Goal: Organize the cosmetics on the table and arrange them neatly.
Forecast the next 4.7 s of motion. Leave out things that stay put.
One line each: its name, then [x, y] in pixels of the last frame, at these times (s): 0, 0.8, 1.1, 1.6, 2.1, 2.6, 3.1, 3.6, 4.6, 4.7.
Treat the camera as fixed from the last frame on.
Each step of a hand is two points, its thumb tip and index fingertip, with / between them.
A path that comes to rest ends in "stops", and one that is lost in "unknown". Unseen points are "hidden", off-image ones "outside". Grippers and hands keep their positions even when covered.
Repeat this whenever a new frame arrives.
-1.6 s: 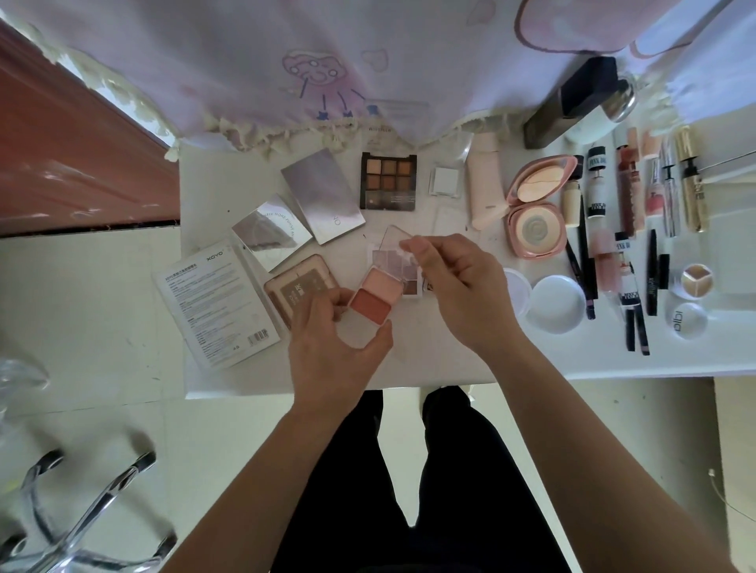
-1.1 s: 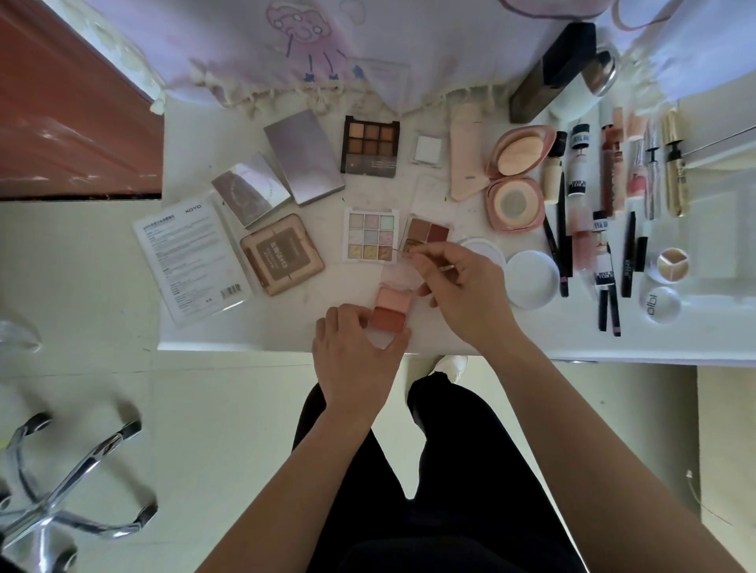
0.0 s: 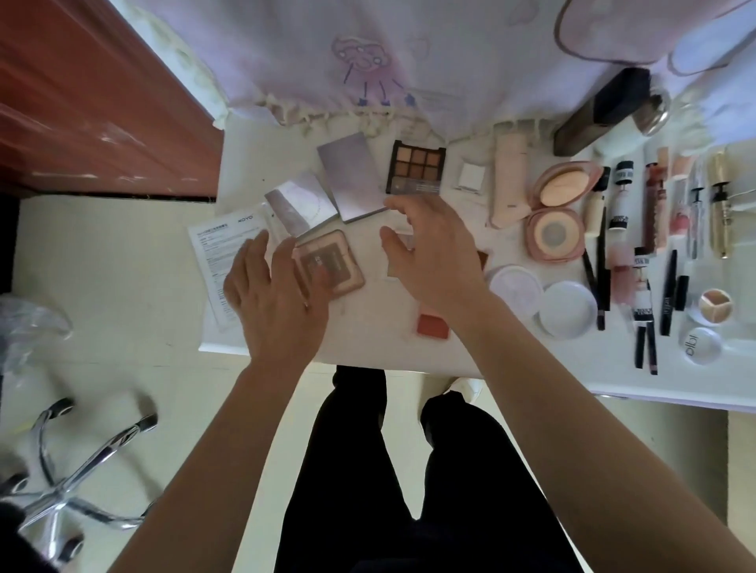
rectangular silver powder compact with black interior: [353, 176] [313, 166] [306, 152] [297, 181] [343, 205] [344, 222] [348, 212] [298, 139] [304, 128] [305, 129]
left hand: [315, 267]/[288, 247] [277, 254]/[262, 228] [270, 244]/[248, 220] [318, 176]/[324, 183] [350, 207]/[354, 202] [327, 223]/[333, 212] [310, 207]/[324, 203] [272, 151]/[285, 146] [283, 146]/[279, 146] [283, 145]/[279, 146]
right hand: [386, 229]/[388, 203] [317, 216]/[344, 192] [323, 192]/[344, 176] [337, 245]/[337, 214] [379, 229]/[355, 213] [425, 210]/[399, 242] [433, 175]/[422, 203] [379, 122]/[369, 135] [365, 105]/[352, 92] [364, 107]/[351, 94]

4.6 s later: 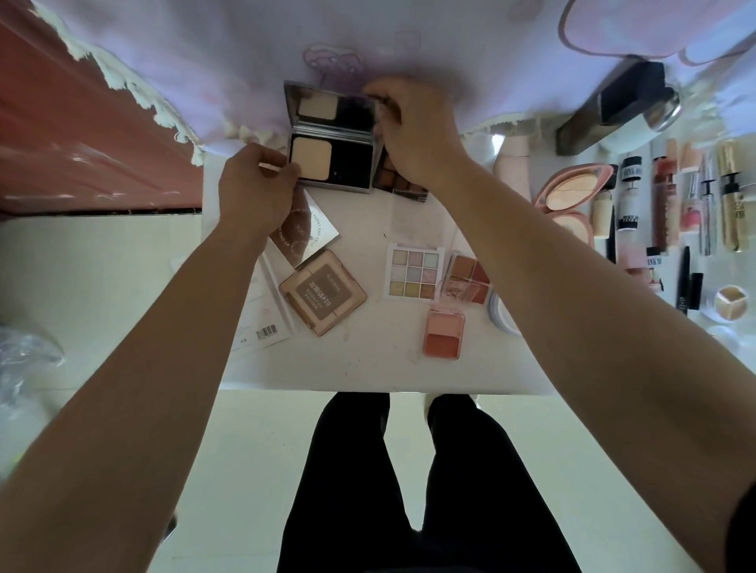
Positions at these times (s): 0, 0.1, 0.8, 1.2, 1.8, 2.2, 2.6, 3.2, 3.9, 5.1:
rectangular silver powder compact with black interior: [332, 158] [333, 159] [345, 141] [345, 124] stops
square mirrored powder compact: [304, 229] [304, 229] [304, 229] [304, 229] [313, 216] [332, 256] [393, 252] hidden hidden hidden
left hand: [292, 162]/[287, 161] [292, 160]/[286, 160] [321, 162]/[302, 138] [246, 213]/[232, 192] [246, 279]/[228, 256] [261, 256]/[290, 271] [326, 218]/[387, 243] unknown
right hand: [384, 110]/[367, 95] [384, 114]/[366, 98] [395, 106]/[384, 101] [369, 209]/[361, 187] [315, 251]/[331, 207] [333, 298]/[353, 250] [411, 337]/[446, 266] unknown

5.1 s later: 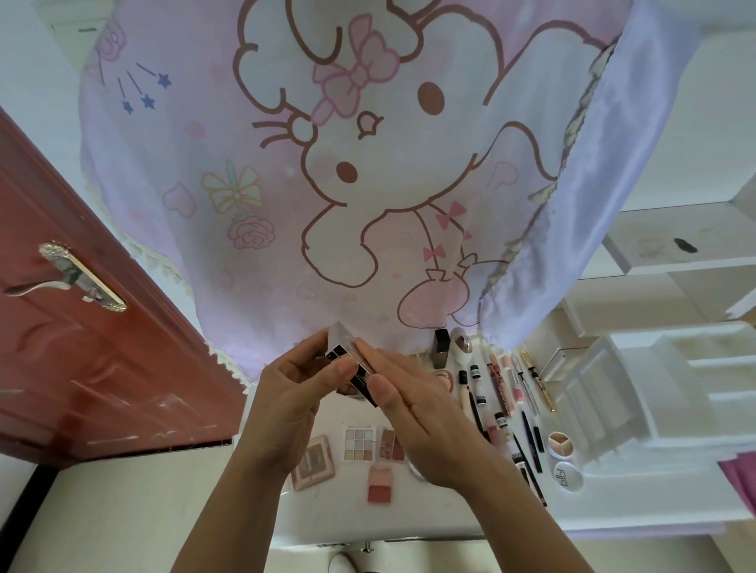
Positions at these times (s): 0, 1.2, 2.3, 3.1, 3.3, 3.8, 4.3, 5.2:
square mirrored powder compact: [352, 363] [356, 373] [324, 403] [319, 445] [317, 450] [327, 430] [323, 421] [324, 415]
thin beige powder puff: hidden [394, 442] [394, 442] [397, 450] [397, 452] [335, 415] [322, 423] [324, 423]
left hand: [355, 363]/[348, 332] [343, 348]/[362, 357] [320, 375]/[340, 383] [307, 418]/[321, 415] [304, 425]/[317, 419] [310, 404]/[324, 404] [313, 396]/[329, 394] [315, 389]/[334, 388]
right hand: [375, 375]/[356, 340] [387, 348]/[378, 340] [346, 348]/[348, 352] [383, 430]/[397, 433] [400, 436]/[398, 435] [347, 408]/[344, 402] [330, 401]/[332, 394] [328, 412]/[326, 411]

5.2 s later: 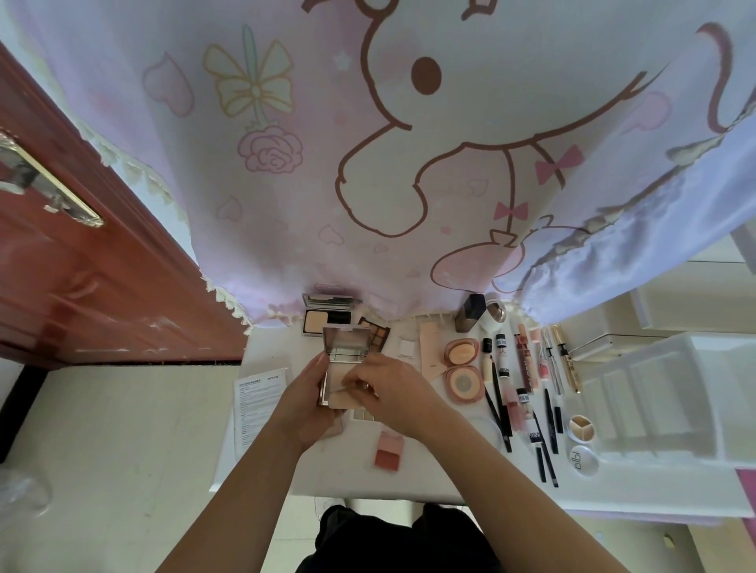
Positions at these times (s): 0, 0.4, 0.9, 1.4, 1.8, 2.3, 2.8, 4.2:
square mirrored powder compact: [341, 383] [343, 390] [352, 392] [359, 397] [323, 397] [234, 335] [245, 314] [277, 320]
contour palette with translucent brown lid: [334, 428] [334, 428] [334, 428] [334, 428] [334, 428] [334, 428] [312, 414] [320, 414]
thin beige powder puff: [343, 396] [345, 384] [351, 386] [355, 390] [332, 395] [266, 353] [274, 337] [274, 341]
left hand: [332, 354]/[353, 352] [334, 361]/[350, 360] [340, 356]/[357, 360] [340, 363]/[358, 364] [332, 375]/[338, 373] [265, 341]/[261, 337] [270, 325]/[268, 323] [259, 419]/[244, 409]
right hand: [349, 385]/[345, 382] [358, 385]/[352, 384] [357, 365]/[359, 363] [366, 323]/[362, 313] [342, 334]/[342, 331] [304, 352]/[310, 340] [296, 425]/[310, 371] [302, 442]/[322, 397]

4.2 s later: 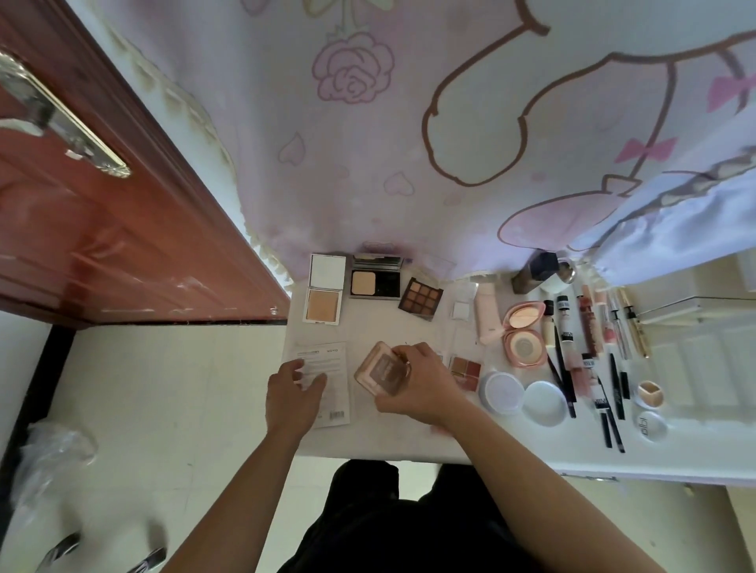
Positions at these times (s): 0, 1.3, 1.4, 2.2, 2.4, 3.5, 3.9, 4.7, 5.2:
contour palette with translucent brown lid: [384, 371] [483, 282] [509, 279] [509, 283] [502, 288] [403, 331] [392, 315] [389, 310] [385, 309]
dark nine-pan eyeshadow palette: [421, 299] [421, 299] [421, 299] [421, 299] [421, 299] [421, 299] [421, 299] [432, 284] [428, 282]
left hand: [324, 375]/[304, 363] [480, 260]/[479, 274] [472, 264]/[481, 274] [437, 243]/[445, 257] [442, 268]/[449, 275] [377, 309]/[376, 307] [367, 294]/[367, 292] [364, 325]/[364, 313] [364, 328]/[361, 318]
right hand: [376, 401]/[388, 353] [514, 280]/[496, 279] [532, 271]/[525, 302] [532, 277]/[498, 287] [519, 286]/[488, 294] [407, 372]/[413, 360] [401, 343]/[404, 343] [434, 284]/[444, 278] [425, 298]/[439, 280]

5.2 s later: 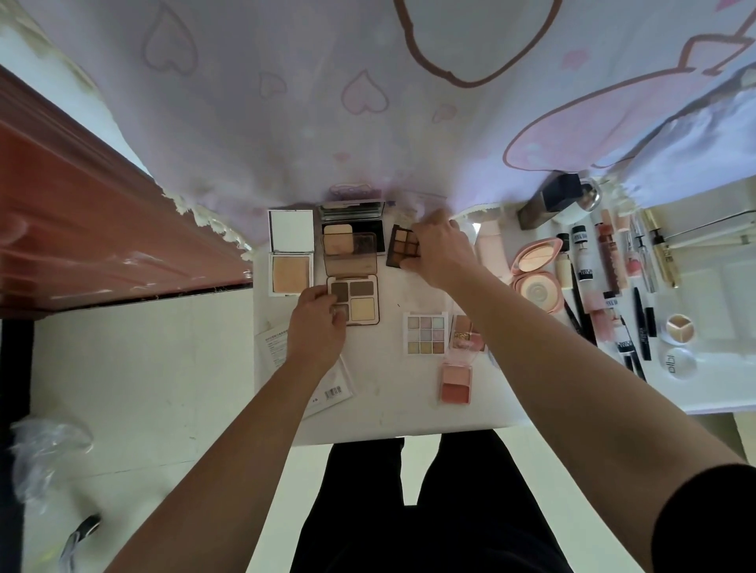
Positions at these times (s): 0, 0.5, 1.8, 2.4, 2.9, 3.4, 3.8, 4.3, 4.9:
pink two-tone blush compact: [456, 385] [456, 385] [456, 385] [433, 377] [416, 371] [417, 380] stops
contour palette with translucent brown lid: [353, 300] [349, 302] [359, 314] [359, 314] [359, 314] [359, 314] [359, 314] [359, 314] hidden
flat clear case with printed white label: [312, 375] [312, 375] [312, 375] [312, 375] [307, 358] [321, 325] [372, 246] [445, 277] [607, 371]
left hand: [338, 308]/[334, 296] [334, 308]/[328, 294] [280, 373]/[258, 364] [278, 378]/[258, 378] [358, 373]/[257, 356] [354, 384]/[276, 312] [372, 316]/[259, 241] [523, 298]/[422, 232] outside/[622, 311]
right hand: [406, 261]/[418, 236] [393, 287]/[401, 248] [367, 368]/[360, 347] [417, 400]/[414, 332] [440, 344]/[440, 338] [426, 319]/[423, 306] [450, 257]/[425, 269] [568, 373]/[509, 301] outside/[722, 451]

